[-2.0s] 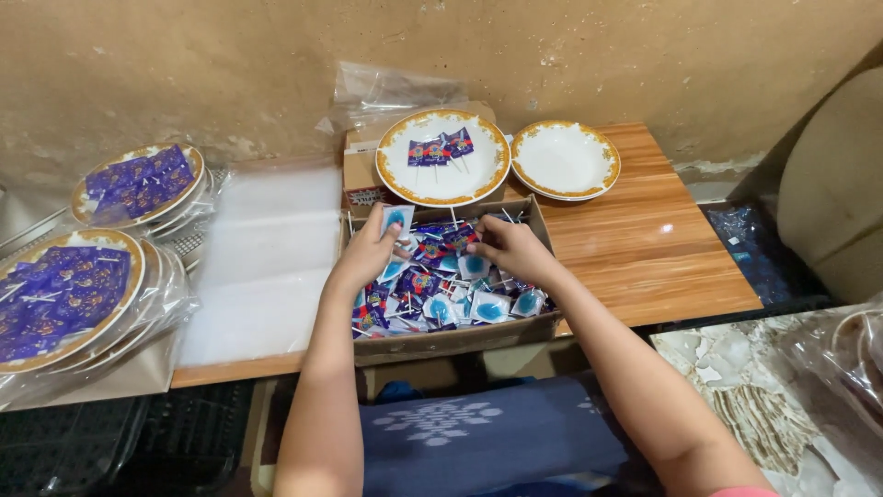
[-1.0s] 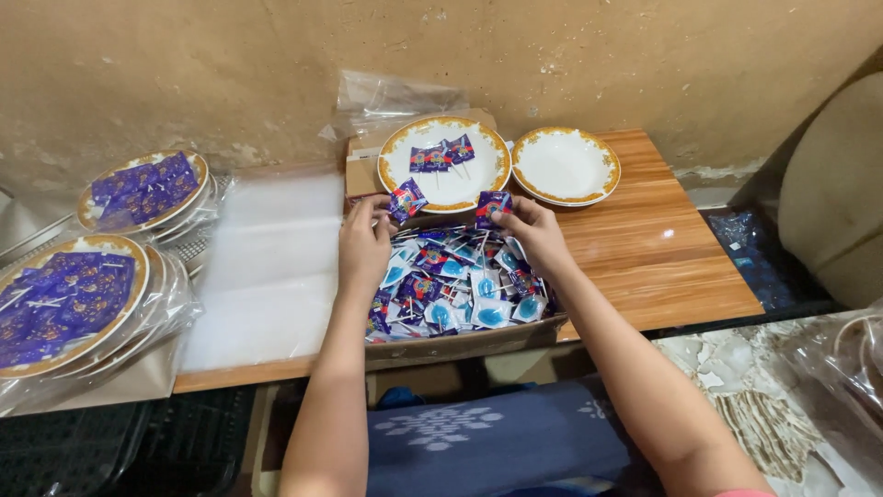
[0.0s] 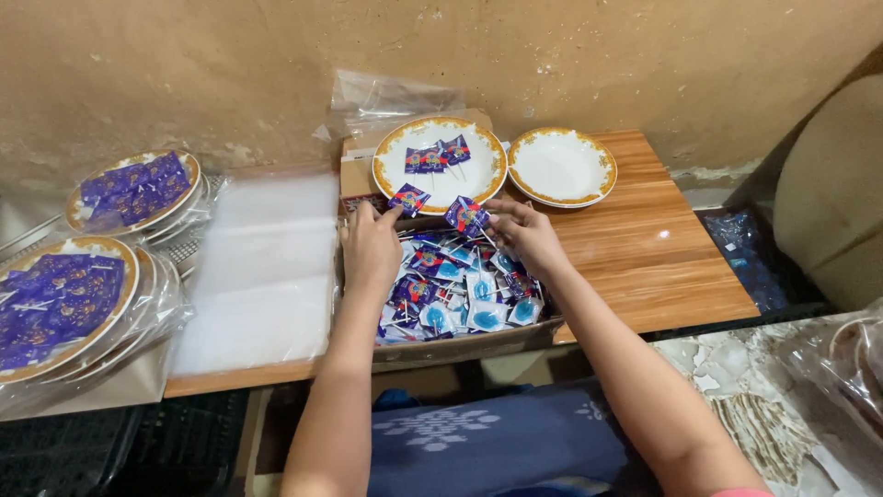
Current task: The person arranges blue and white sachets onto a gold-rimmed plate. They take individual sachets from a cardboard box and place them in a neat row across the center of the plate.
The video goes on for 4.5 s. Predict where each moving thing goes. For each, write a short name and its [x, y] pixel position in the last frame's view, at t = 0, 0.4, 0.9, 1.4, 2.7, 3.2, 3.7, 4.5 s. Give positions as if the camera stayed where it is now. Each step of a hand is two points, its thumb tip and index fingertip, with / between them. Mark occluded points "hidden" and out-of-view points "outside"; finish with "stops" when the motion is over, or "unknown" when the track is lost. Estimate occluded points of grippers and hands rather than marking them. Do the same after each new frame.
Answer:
purple wrapped lollipop sachet: [410, 199] [411, 198] [410, 199] [417, 188] [408, 163] stops
purple wrapped lollipop sachet: [466, 215] [472, 215] [467, 215] [481, 190] [454, 129] [452, 151] stops
left hand: [388, 228]/[400, 214] [392, 223]/[390, 221] [387, 216]/[385, 217] [393, 210]/[387, 212] [395, 187]/[390, 191] [405, 185]/[397, 183] [377, 188]/[377, 207] [397, 292]/[389, 285]
right hand: [492, 221]/[491, 204] [494, 213]/[489, 203] [498, 231]/[478, 207] [505, 213]/[509, 210] [476, 150]/[481, 149] [461, 168]/[467, 164] [472, 174]/[475, 172] [473, 266]/[474, 255]

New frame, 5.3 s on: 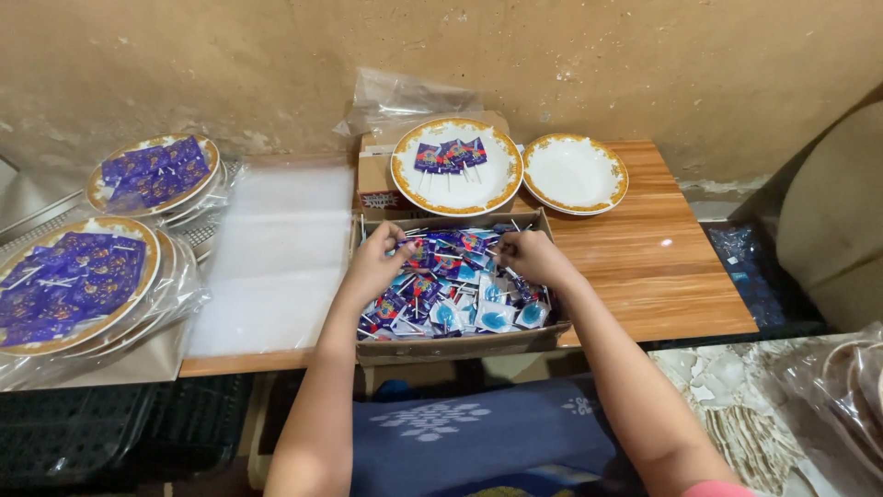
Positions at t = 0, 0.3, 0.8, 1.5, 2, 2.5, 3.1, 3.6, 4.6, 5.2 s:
purple wrapped lollipop sachet: [411, 250] [394, 245] [406, 211] [415, 180] [425, 188] [427, 176] [426, 143] stops
purple wrapped lollipop sachet: [491, 248] [469, 231] [481, 191] [488, 190] [504, 169] [495, 150] [473, 122] [469, 146] stops
left hand: [412, 245]/[404, 241] [379, 225]/[399, 224] [399, 213]/[378, 199] [431, 213]/[424, 182] [420, 203]/[428, 186] [418, 188]/[418, 185] [429, 164]/[429, 167] [426, 172]/[428, 167] [403, 262]/[403, 261] [413, 275]/[410, 256]
right hand: [499, 263]/[499, 256] [491, 253]/[491, 245] [497, 223]/[500, 215] [510, 212]/[519, 212] [523, 193]/[527, 189] [517, 167]/[518, 161] [491, 144]/[494, 141] [479, 166]/[480, 159] [510, 247]/[508, 242] [498, 281]/[491, 262]

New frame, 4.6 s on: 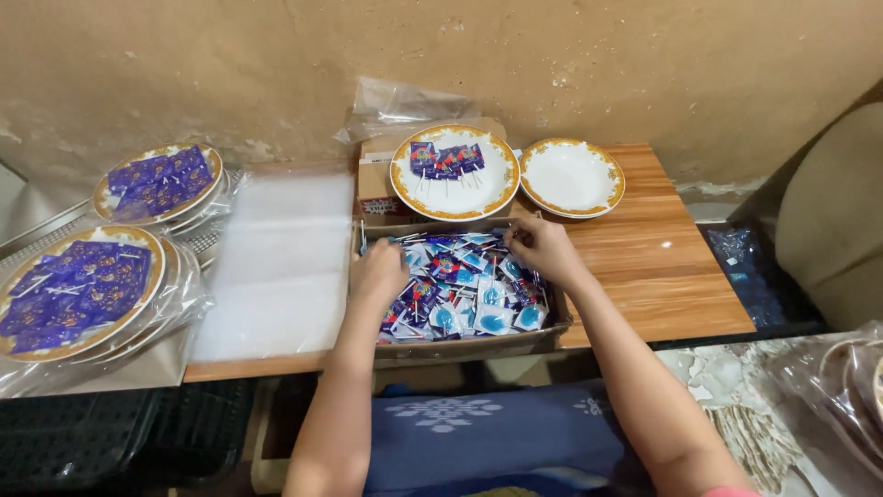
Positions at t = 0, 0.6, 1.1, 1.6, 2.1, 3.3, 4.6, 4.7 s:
purple wrapped lollipop sachet: hidden hidden [409, 251] [393, 245] [405, 238] [413, 197] [434, 196] [435, 195]
purple wrapped lollipop sachet: hidden hidden hidden hidden [496, 268] [491, 214] [469, 199] [470, 199]
left hand: [403, 265]/[402, 263] [412, 277]/[409, 259] [415, 255]/[411, 246] [407, 245]/[386, 235] [390, 238]/[394, 229] [411, 211]/[399, 184] [436, 204]/[444, 196] [434, 201]/[442, 194]
right hand: [507, 248]/[505, 243] [496, 282]/[489, 263] [497, 284]/[483, 254] [494, 282]/[483, 254] [495, 283]/[483, 265] [505, 235]/[494, 206] [473, 210]/[468, 195] [473, 208]/[469, 194]

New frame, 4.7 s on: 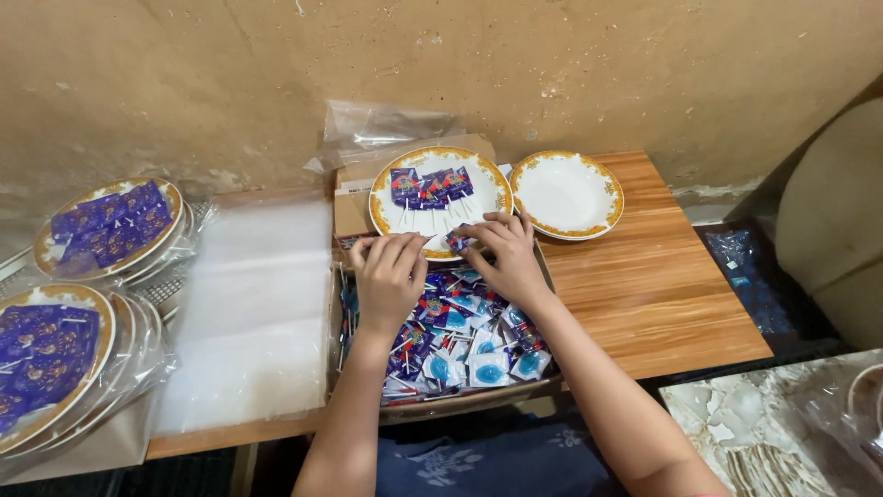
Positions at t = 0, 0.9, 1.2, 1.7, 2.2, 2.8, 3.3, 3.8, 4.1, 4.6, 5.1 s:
purple wrapped lollipop sachet: [419, 242] [425, 231] stops
purple wrapped lollipop sachet: [459, 240] [449, 234] [450, 232] stops
purple wrapped lollipop sachet: hidden hidden hidden hidden hidden hidden hidden [389, 294] [395, 280] [380, 259] [382, 241]
purple wrapped lollipop sachet: hidden hidden hidden hidden hidden hidden hidden [470, 289] [471, 269] [483, 237] [484, 225]
left hand: [418, 250]/[427, 241] [433, 244]/[432, 239] [432, 243]/[432, 237] [433, 243]/[434, 238] [405, 253]/[409, 242] [391, 319]/[411, 293] [394, 332]/[405, 310] [398, 312]/[405, 306] [387, 295]/[393, 279] [389, 265]/[380, 254] [392, 250]/[379, 228]
right hand: [463, 250]/[458, 235] [458, 244]/[446, 230] [458, 246]/[449, 225] [452, 242]/[446, 229] [472, 234]/[465, 222] [477, 304]/[474, 297] [470, 315]/[473, 309] [473, 299]/[472, 289] [490, 270]/[487, 257] [497, 256]/[488, 242] [499, 232]/[492, 223]

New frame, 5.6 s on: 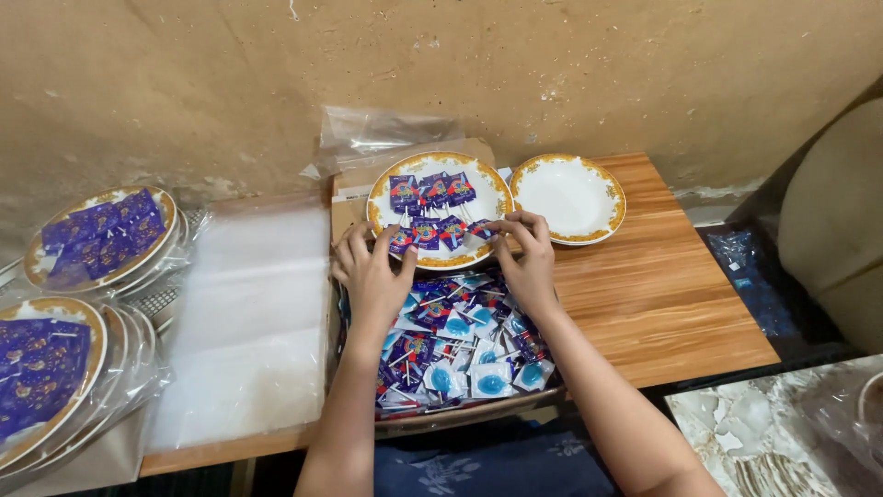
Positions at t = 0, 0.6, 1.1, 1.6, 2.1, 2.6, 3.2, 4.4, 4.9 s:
purple wrapped lollipop sachet: hidden hidden hidden hidden hidden hidden [386, 316] [398, 287] [424, 253]
purple wrapped lollipop sachet: hidden hidden hidden hidden hidden hidden [496, 315] [493, 256] [506, 232]
left hand: [411, 250]/[398, 232] [406, 250]/[406, 225] [401, 253]/[397, 230] [380, 284]/[380, 276] [371, 338]/[381, 321] [370, 348]/[389, 322] [379, 321]/[397, 304] [414, 282]/[408, 285] [425, 269]/[430, 254]
right hand: [496, 235]/[489, 226] [480, 238]/[470, 232] [477, 242]/[471, 237] [491, 249]/[487, 237] [490, 322]/[486, 311] [488, 342]/[475, 314] [492, 332]/[488, 318] [488, 287]/[492, 249] [509, 241]/[507, 227]

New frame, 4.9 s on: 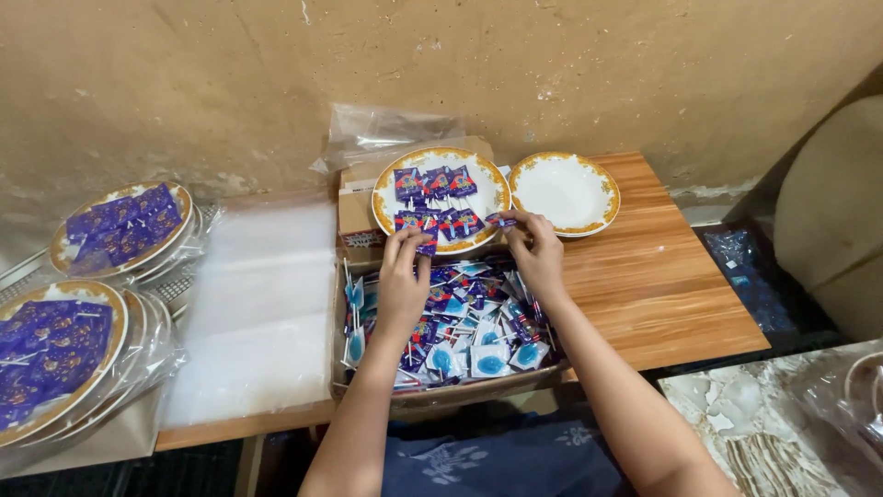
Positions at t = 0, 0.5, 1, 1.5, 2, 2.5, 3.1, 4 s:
purple wrapped lollipop sachet: [502, 221] [485, 208] [479, 211] stops
left hand: [425, 254]/[430, 239] [440, 242]/[444, 231] [447, 240]/[446, 228] [436, 233]/[438, 224] [390, 264]/[392, 253] [358, 313]/[372, 297] [345, 304]/[357, 292] [366, 310]/[369, 303]
right hand: [505, 229]/[503, 216] [501, 213]/[493, 201] [496, 215]/[483, 206] [495, 215]/[484, 204] [502, 233]/[499, 226] [462, 315]/[460, 304] [458, 314]/[465, 302] [472, 297]/[472, 291]

